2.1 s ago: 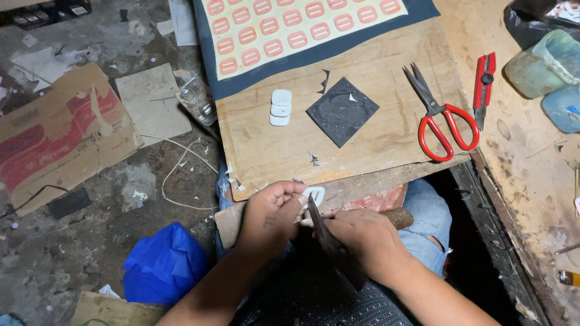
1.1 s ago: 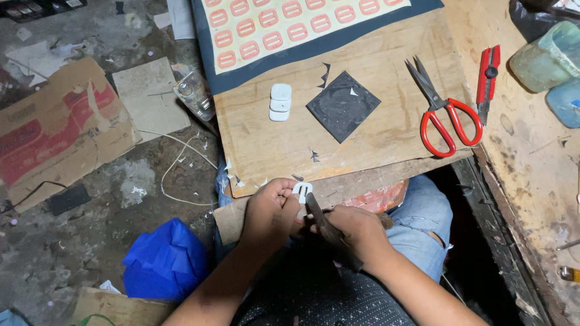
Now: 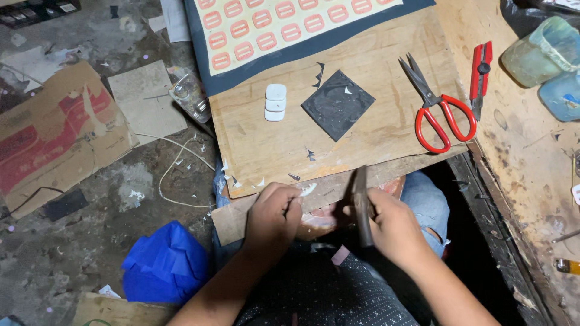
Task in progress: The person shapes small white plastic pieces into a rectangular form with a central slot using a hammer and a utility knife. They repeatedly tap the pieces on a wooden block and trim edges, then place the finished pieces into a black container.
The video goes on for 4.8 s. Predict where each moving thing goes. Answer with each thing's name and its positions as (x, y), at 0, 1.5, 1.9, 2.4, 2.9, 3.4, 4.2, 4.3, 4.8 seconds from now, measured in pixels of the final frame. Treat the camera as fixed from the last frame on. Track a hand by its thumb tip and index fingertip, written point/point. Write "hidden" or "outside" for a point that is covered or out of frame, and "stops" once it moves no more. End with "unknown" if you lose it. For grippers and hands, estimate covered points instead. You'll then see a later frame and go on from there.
hammer with wooden handle: (364, 206) (344, 203) (342, 199) (356, 195) (353, 215) (347, 202) (369, 197) (380, 179) (386, 148)
white slotted plastic piece: (307, 190) (307, 192) (306, 188) (313, 196) (310, 195) (305, 194) (311, 195) (309, 193) (294, 176)
left hand: (296, 200)/(299, 194) (301, 220)/(304, 208) (304, 219)/(306, 208) (313, 213)/(306, 202) (309, 212)/(305, 196) (309, 213)/(310, 206) (314, 215)/(311, 203) (302, 202)/(302, 195) (283, 182)/(285, 174)
right hand: (349, 215)/(356, 206) (328, 210)/(318, 183) (325, 207)/(315, 182) (335, 204)/(332, 183) (344, 224)/(325, 196) (335, 210)/(322, 186) (356, 199)/(349, 170) (367, 178)/(362, 147) (363, 150)/(361, 129)

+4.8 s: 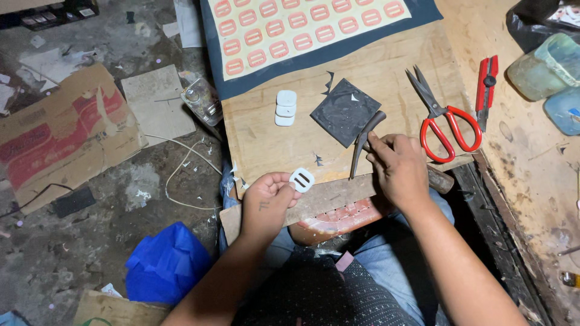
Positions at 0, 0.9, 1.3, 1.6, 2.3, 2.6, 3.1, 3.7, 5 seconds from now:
hammer with wooden handle: (391, 156) (390, 156) (390, 156) (390, 156) (390, 156) (390, 156) (390, 156) (387, 143) (385, 154)
white slotted plastic piece: (302, 180) (308, 196) (306, 202) (305, 203) (303, 195) (315, 187) (519, 71) hidden hidden
white slotted plastic piece: (286, 98) (286, 98) (286, 98) (286, 98) (286, 98) (286, 98) (286, 98) (286, 98) (312, 179)
left hand: (291, 187)/(293, 179) (301, 199)/(306, 193) (301, 202)/(304, 191) (299, 204)/(304, 196) (297, 199)/(299, 188) (294, 195)/(293, 175) (290, 192)/(289, 176) (294, 164)/(293, 156) (314, 182)/(312, 166)
right hand: (369, 158)/(368, 137) (312, 197)/(314, 183) (311, 198)/(308, 188) (311, 200)/(307, 192) (316, 198)/(311, 187) (330, 189)/(325, 179) (539, 59)/(535, 57) (404, 142)/(407, 131) (388, 166)/(396, 141)

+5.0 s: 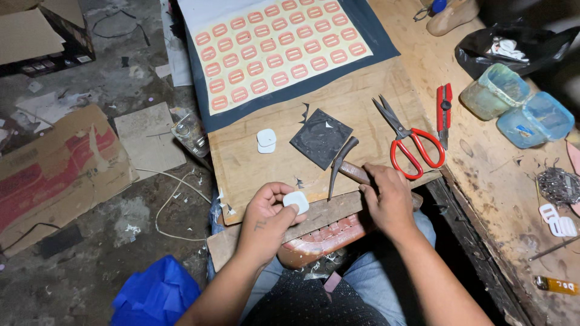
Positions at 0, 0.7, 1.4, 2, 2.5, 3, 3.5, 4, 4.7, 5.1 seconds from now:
hammer with wooden handle: (361, 177) (338, 236) (341, 248) (348, 233) (345, 235) (339, 242) (342, 249) (352, 220) (335, 207) (334, 225)
white slotted plastic piece: (295, 203) (304, 204) (309, 228) (304, 213) (315, 242) (304, 215) (309, 235) (301, 218) stops
left hand: (295, 206)/(293, 191) (297, 211)/(297, 207) (296, 230)/(296, 230) (296, 224)/(298, 219) (308, 236)/(315, 234) (300, 224)/(302, 221) (299, 236)/(300, 234) (298, 238)/(298, 229) (295, 231)/(292, 228) (283, 230)/(291, 220)
right hand: (362, 187)/(367, 165) (319, 241)/(318, 229) (315, 250)/(329, 247) (322, 227)/(329, 221) (320, 240)/(326, 234) (308, 246)/(316, 242) (313, 249)/(326, 247) (346, 232)/(352, 218) (323, 218)/(323, 204) (317, 236)/(319, 227)

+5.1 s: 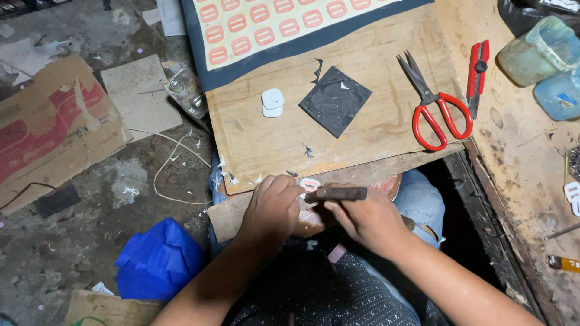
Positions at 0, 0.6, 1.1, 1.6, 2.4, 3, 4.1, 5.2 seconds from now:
hammer with wooden handle: (350, 197) (356, 215) (343, 211) (357, 182) (376, 154) stops
red utility knife: (477, 76) (477, 76) (477, 76) (477, 76) (477, 76) (483, 74) (378, 222) (368, 233)
left hand: (293, 201)/(302, 190) (303, 204)/(303, 197) (302, 200)/(302, 185) (305, 203)/(299, 184) (302, 191)/(301, 175) (303, 198)/(305, 186) (305, 192)/(304, 180) (299, 193)/(299, 181)
right hand: (330, 208)/(333, 198) (339, 217)/(336, 201) (335, 211)/(325, 186) (333, 187)/(333, 173) (352, 154)/(350, 133) (466, 77)/(493, 68) (346, 222)/(350, 207) (339, 225)/(340, 211)

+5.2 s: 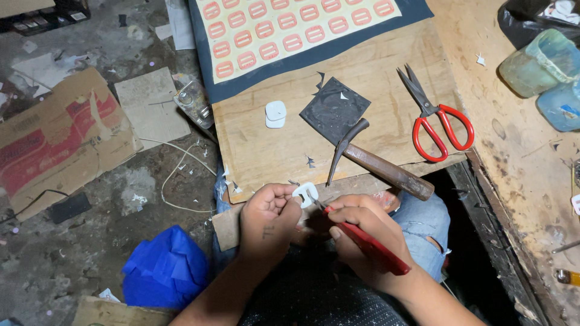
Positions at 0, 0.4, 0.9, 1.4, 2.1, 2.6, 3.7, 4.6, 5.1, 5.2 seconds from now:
red utility knife: (364, 241) (359, 240) (353, 238) (373, 231) (362, 232) (359, 232) (355, 237) (344, 240) (345, 233) (340, 237)
left hand: (297, 201)/(298, 189) (303, 208)/(307, 199) (301, 205)/(304, 198) (297, 208)/(299, 189) (297, 202)/(296, 197) (299, 207)/(300, 203) (295, 205)/(296, 199) (301, 209)/(304, 196) (301, 212)/(306, 199) (297, 206)/(300, 193)
right hand: (335, 233)/(336, 218) (331, 231)/(330, 216) (330, 232)/(329, 216) (344, 227)/(348, 213) (335, 228)/(340, 212) (332, 228)/(338, 212) (328, 231)/(334, 213) (323, 234)/(326, 215) stops

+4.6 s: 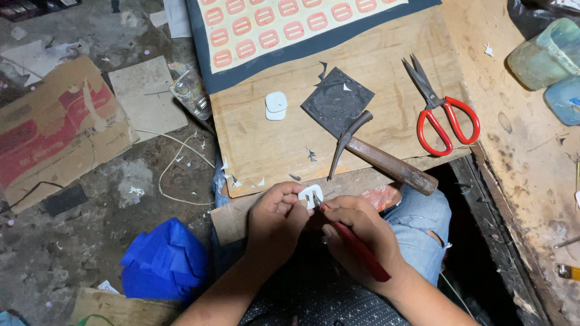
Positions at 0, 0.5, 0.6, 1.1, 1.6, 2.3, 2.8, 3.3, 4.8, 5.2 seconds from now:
hammer with wooden handle: (376, 158) (376, 158) (376, 158) (376, 158) (376, 158) (379, 184) (356, 239) (363, 246) (352, 247) (353, 245)
red utility knife: (353, 243) (356, 236) (351, 241) (496, 111) (510, 108) (533, 109) stops
white slotted plastic piece: (311, 196) (312, 199) (309, 196) (291, 188) (296, 189) (300, 183) (314, 189) (323, 214) (312, 194) (313, 203)
left hand: (304, 206)/(307, 193) (304, 208)/(309, 195) (300, 202)/(303, 189) (284, 196)/(284, 179) (286, 197)/(289, 184) (291, 194)/(292, 183) (302, 201)/(306, 192) (310, 216)/(317, 212) (301, 208)/(298, 196) (302, 215)/(304, 207)
right hand: (327, 231)/(331, 213) (326, 228)/(329, 210) (325, 230)/(328, 212) (492, 121)/(508, 116) (502, 116)/(517, 105) (368, 204)/(377, 179) (330, 246)/(327, 231) (340, 264)/(339, 254) (318, 248)/(318, 231) (322, 247)/(319, 235)

